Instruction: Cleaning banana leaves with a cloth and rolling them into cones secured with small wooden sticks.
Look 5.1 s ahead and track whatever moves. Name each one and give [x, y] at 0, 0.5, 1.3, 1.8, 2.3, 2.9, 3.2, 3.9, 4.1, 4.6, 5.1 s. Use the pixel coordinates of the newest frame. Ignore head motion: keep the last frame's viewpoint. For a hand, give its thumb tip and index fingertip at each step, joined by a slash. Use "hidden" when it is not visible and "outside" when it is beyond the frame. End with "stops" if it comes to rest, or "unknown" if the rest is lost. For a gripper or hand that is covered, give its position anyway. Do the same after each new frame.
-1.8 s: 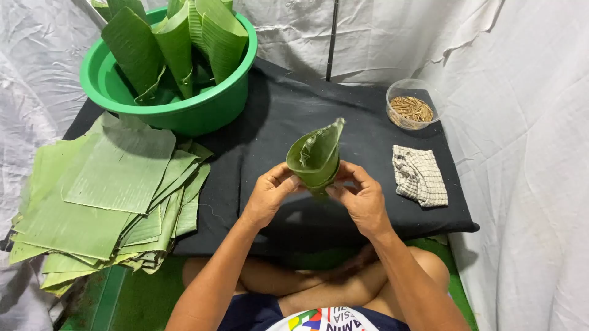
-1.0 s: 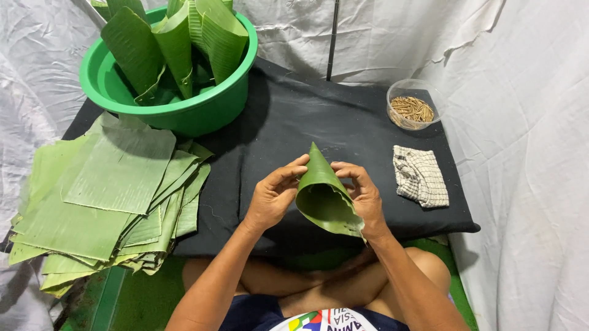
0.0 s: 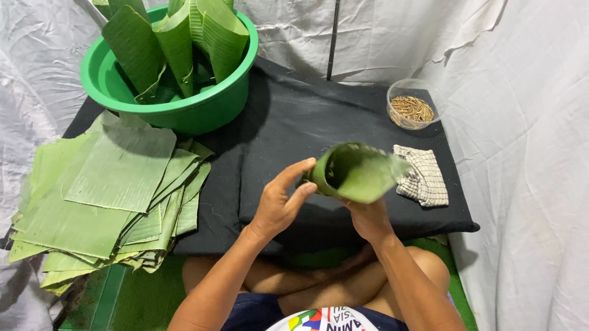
rolled banana leaf cone: [352, 173] [326, 164] [313, 160] [306, 161] [292, 155] [254, 141] [191, 74] [92, 32] [104, 46] [112, 57] [108, 59]
left hand: [314, 185]/[313, 161] [309, 179]/[306, 159] [311, 181]/[305, 161] [308, 179]/[304, 163] [292, 177]/[282, 154] [242, 170]/[228, 137] [183, 112]/[132, 60] [90, 67]/[36, 19] [102, 76]/[63, 42] [108, 88]/[83, 64] [105, 82]/[73, 54]
right hand: [347, 194]/[347, 177] [337, 181]/[339, 173] [330, 183]/[337, 172] [319, 184]/[329, 160] [307, 181]/[310, 166] [264, 168]/[268, 143] [204, 104]/[209, 71] [112, 55]/[102, 30] [123, 69]/[117, 54] [128, 78]/[126, 68] [129, 83]/[143, 68]

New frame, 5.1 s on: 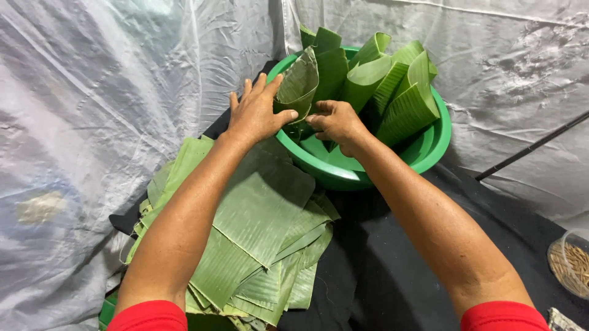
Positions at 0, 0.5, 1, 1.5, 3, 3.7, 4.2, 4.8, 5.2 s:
square banana leaf piece: [264, 210] [264, 210] [264, 210] [260, 202] [278, 227] [371, 261] [468, 295] [454, 304] [485, 317]
white checked cloth: [565, 323] [565, 323] [565, 323] [565, 323] [565, 323] [565, 323] [565, 323] outside [565, 328]
left hand: [295, 114]/[279, 76] [275, 128]/[256, 85] [229, 185]/[224, 159] [230, 196]/[215, 170] [251, 216]/[229, 180] [317, 234]/[322, 223] [421, 271]/[425, 249] [435, 256]/[445, 250] outside/[439, 285]
right hand: [308, 119]/[320, 104] [338, 143]/[344, 117] [319, 235]/[319, 216] [299, 245]/[303, 228] [299, 262]/[307, 238] [403, 303]/[407, 278] outside outside outside

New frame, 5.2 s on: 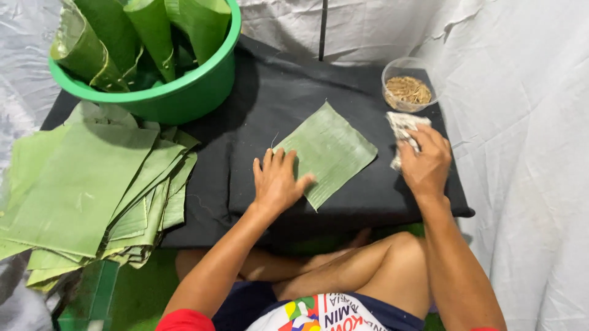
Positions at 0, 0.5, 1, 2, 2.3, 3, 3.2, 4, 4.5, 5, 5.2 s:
white checked cloth: [409, 138] [314, 163] [362, 153] [358, 135] [322, 131] [360, 132] [325, 145] [353, 148] [335, 161] [324, 175] [329, 175]
left hand: [311, 179]/[294, 152] [299, 187]/[284, 152] [297, 188]/[281, 150] [296, 184]/[286, 147] stops
right hand: [400, 145]/[406, 135] [307, 173]/[305, 158] [350, 154]/[351, 143] [346, 135]/[347, 123] [319, 131]/[316, 121] [349, 130]/[350, 121] [319, 145]/[316, 133] [343, 146]/[344, 135] [325, 166]/[326, 153] [312, 177]/[310, 164] [318, 180]/[316, 167]

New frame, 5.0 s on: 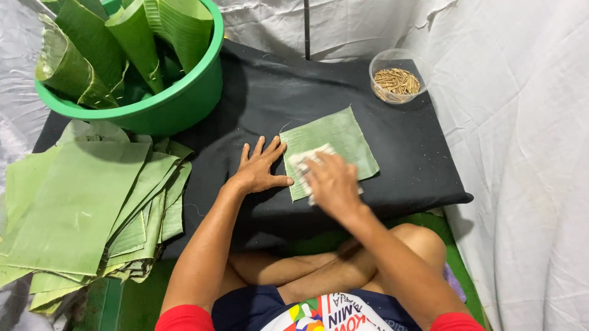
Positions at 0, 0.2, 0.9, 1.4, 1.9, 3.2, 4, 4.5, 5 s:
square banana leaf piece: [329, 154] [329, 153] [327, 156] [326, 156] [334, 100] [315, 142] stops
white checked cloth: [318, 172] [323, 172] [402, 157] [402, 157] [402, 157] [402, 157] [303, 159] [346, 148] [319, 138]
left hand: [295, 182]/[283, 145] [294, 182]/[283, 144] [292, 162]/[283, 127] [289, 156]/[280, 130] [276, 101]/[280, 68] [289, 169]/[295, 159] [288, 177]/[280, 153] stops
right hand: [307, 175]/[305, 163] [314, 178]/[311, 165] [346, 129]/[350, 105] [353, 115]/[346, 107] [382, 66]/[378, 57] [375, 156]/[373, 143] [299, 160]/[298, 148] [337, 153]/[339, 139] [316, 138]/[314, 129]

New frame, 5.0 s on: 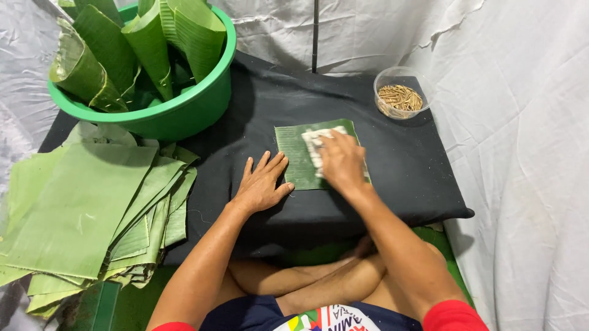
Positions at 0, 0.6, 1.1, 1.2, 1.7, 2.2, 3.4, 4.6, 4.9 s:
white checked cloth: [328, 151] [353, 147] [305, 145] [304, 144] [350, 134] [301, 141] [359, 147] [324, 167] [322, 169]
right hand: [323, 150]/[321, 141] [342, 149]/[343, 138] [294, 147]/[295, 135] [292, 149]/[294, 136] [337, 132]/[339, 122] [288, 143]/[289, 132] [346, 146]/[349, 135] [315, 164]/[313, 155] [312, 171]/[310, 159]

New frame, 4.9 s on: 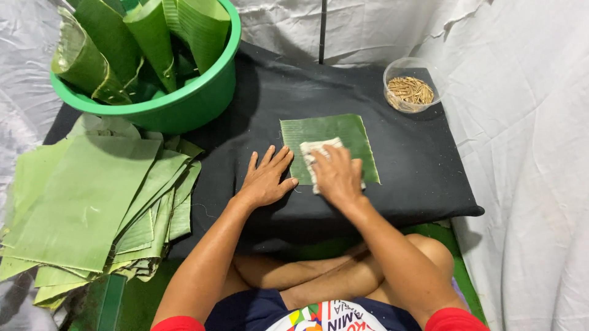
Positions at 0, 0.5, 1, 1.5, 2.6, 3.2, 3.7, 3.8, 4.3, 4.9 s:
square banana leaf piece: [328, 150] [328, 151] [327, 149] [329, 151] [329, 151] [328, 95] [319, 146] [318, 148] [320, 158] [319, 157]
white checked cloth: [327, 165] [327, 151] [353, 143] [305, 145] [397, 141] stops
left hand: [295, 181]/[289, 155] [295, 183]/[289, 156] [295, 182]/[289, 155] [294, 182]/[287, 157] [298, 152]/[293, 113] [281, 84]/[285, 80] [281, 175]/[286, 172] [280, 177]/[285, 177] [279, 191]/[286, 188] [284, 182]/[277, 151]
right hand: [315, 165]/[313, 154] [315, 150]/[314, 140] [341, 143]/[343, 133] [292, 146]/[292, 135] [348, 132]/[340, 111] [367, 80]/[361, 78] [358, 168]/[349, 167] [366, 167]/[348, 166] [360, 153]/[376, 141] [355, 164]/[357, 147]

